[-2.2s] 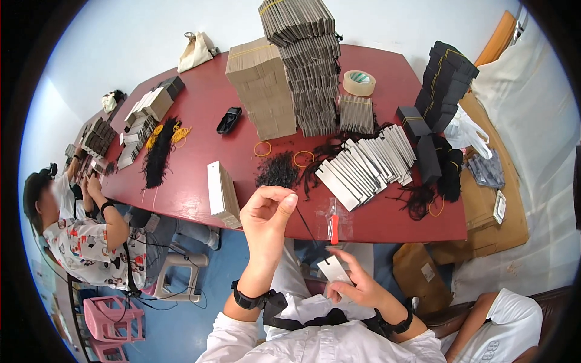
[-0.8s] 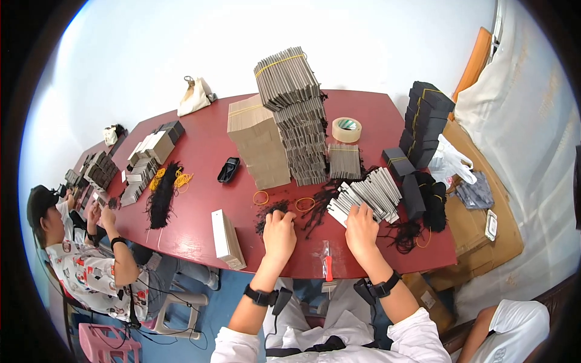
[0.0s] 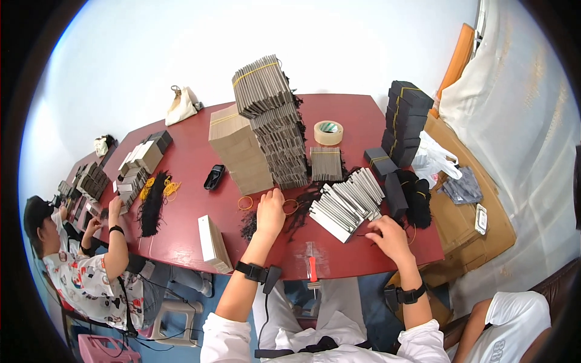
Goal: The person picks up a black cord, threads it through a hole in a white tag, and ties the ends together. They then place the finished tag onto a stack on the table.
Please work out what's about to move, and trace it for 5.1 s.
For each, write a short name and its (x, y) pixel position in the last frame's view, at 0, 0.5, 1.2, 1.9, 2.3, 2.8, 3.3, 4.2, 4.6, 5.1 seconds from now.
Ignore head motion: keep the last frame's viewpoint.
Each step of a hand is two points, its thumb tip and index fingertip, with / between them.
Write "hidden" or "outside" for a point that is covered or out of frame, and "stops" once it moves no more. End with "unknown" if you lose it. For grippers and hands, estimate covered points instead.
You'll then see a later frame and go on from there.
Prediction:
black cord: hidden (406, 159) (458, 163) (307, 253) (309, 255) (309, 256) (308, 260) (297, 258) (310, 257) (305, 279)
left hand: (279, 202)/(279, 200) (277, 215)/(276, 211) (277, 219)/(278, 216) (297, 252)/(296, 245) (300, 258)/(296, 248) (299, 261)/(293, 251) (302, 262)/(299, 256) (274, 253)/(274, 254) (302, 272)/(305, 272) (295, 273)/(296, 274)
right hand: (370, 234)/(375, 232) (417, 132)/(415, 135) (481, 148)/(482, 141) (314, 253)/(312, 246) (313, 254)/(314, 247) (311, 257)/(312, 250) (312, 257)/(312, 256) (324, 268)/(320, 263) (322, 255)/(324, 251) (318, 302)/(316, 299)

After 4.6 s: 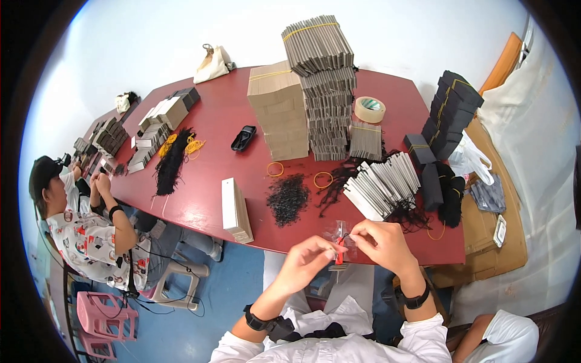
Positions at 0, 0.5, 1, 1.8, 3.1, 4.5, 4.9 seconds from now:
black cord: (343, 239) (332, 261) (335, 267) (334, 275) (330, 279) (332, 260) (323, 264)
left hand: (332, 254)/(335, 254) (325, 253)/(326, 255) (331, 274)/(334, 272) (335, 273)/(334, 274) (329, 276)/(332, 278) (325, 256)/(327, 261) (330, 261)/(333, 261)
right hand: (355, 237)/(358, 234) (340, 288)/(339, 284) (333, 257)/(330, 257) (336, 278)/(338, 269) (334, 278)/(333, 273) (339, 264)/(340, 262) (338, 263)/(341, 260)

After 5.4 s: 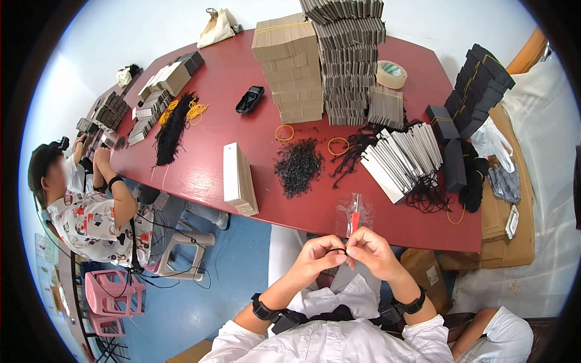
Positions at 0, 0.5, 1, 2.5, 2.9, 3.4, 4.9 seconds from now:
left hand: (345, 256)/(345, 254) (340, 253)/(341, 251) (343, 248)/(345, 245) (341, 241)/(340, 237) (342, 246)/(345, 244) (344, 246)/(347, 244) (346, 249)/(349, 248)
right hand: (350, 250)/(351, 249) (349, 250)/(351, 246) (359, 241)/(358, 236) (355, 243)/(357, 240) (351, 249)/(356, 244) (357, 248)/(354, 242) (359, 250)/(357, 242)

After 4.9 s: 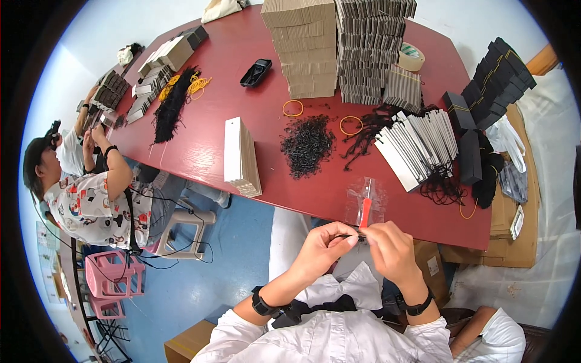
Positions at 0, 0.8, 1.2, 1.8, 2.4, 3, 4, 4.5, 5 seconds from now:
left hand: (356, 238)/(358, 237) (360, 238)/(361, 236) (358, 241)/(360, 239) (358, 240)/(359, 237) (358, 237)/(359, 234) (356, 236)/(357, 233) (353, 245)/(351, 237) stops
right hand: (369, 239)/(368, 231) (370, 243)/(369, 234) (373, 240)/(373, 234) (368, 242)/(372, 237) (366, 241)/(369, 236) (363, 242)/(364, 232) (368, 243)/(366, 238) (367, 244)/(364, 240) (364, 248)/(365, 243)

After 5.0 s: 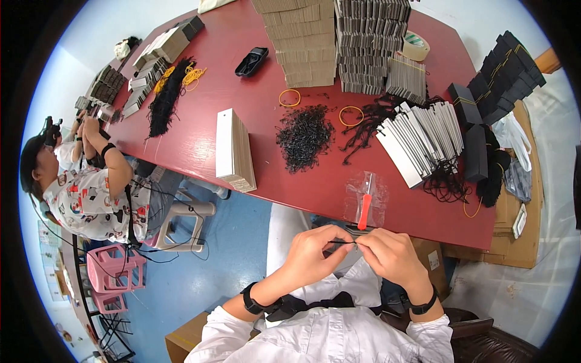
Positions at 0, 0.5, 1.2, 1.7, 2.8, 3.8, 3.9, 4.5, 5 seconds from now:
black cord: (343, 242) (339, 245) (348, 249) (351, 251) (344, 248) (334, 255) (336, 258) (330, 258) (333, 261)
left hand: (349, 247)/(348, 240) (349, 248)/(351, 245) (353, 243)/(354, 247) (349, 246)/(341, 253) (318, 220)/(320, 223) (309, 241)/(314, 234) (310, 244)/(316, 236) (307, 243)/(312, 238) (307, 247)/(311, 242)
right hand: (363, 247)/(363, 242) (362, 252)/(364, 242) (358, 253)/(357, 242) (355, 255)/(358, 249) (368, 260)/(369, 256) (363, 267)/(359, 267) (360, 266)/(353, 265) (351, 269)/(348, 267) (360, 274)/(359, 270)

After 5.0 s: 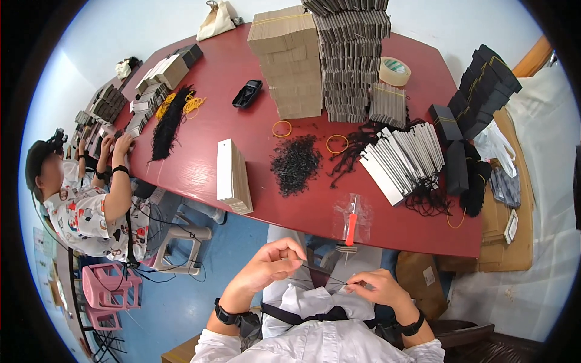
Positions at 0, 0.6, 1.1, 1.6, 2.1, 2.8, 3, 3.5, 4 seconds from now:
black cord: (324, 276) (355, 268) (356, 260) (355, 259) (349, 272) (355, 272) (353, 278) (341, 285) (338, 226)
white tag: hidden hidden hidden hidden hidden hidden hidden (361, 294) (362, 263)
left hand: (299, 263)/(303, 258) (331, 261)/(330, 256) (339, 258)/(337, 253) (337, 255)/(340, 253) (336, 275)/(335, 273) (339, 279)/(337, 276) (347, 287)/(348, 283) (363, 290)/(369, 284) (325, 198)/(320, 193)
right hand: (351, 287)/(349, 284) (383, 273)/(382, 272) (377, 263)/(375, 263) (366, 265)/(365, 264) (362, 269)/(361, 268) (372, 272)/(367, 270) (359, 281)/(361, 276) (343, 298)/(343, 275) (356, 271)/(367, 248)

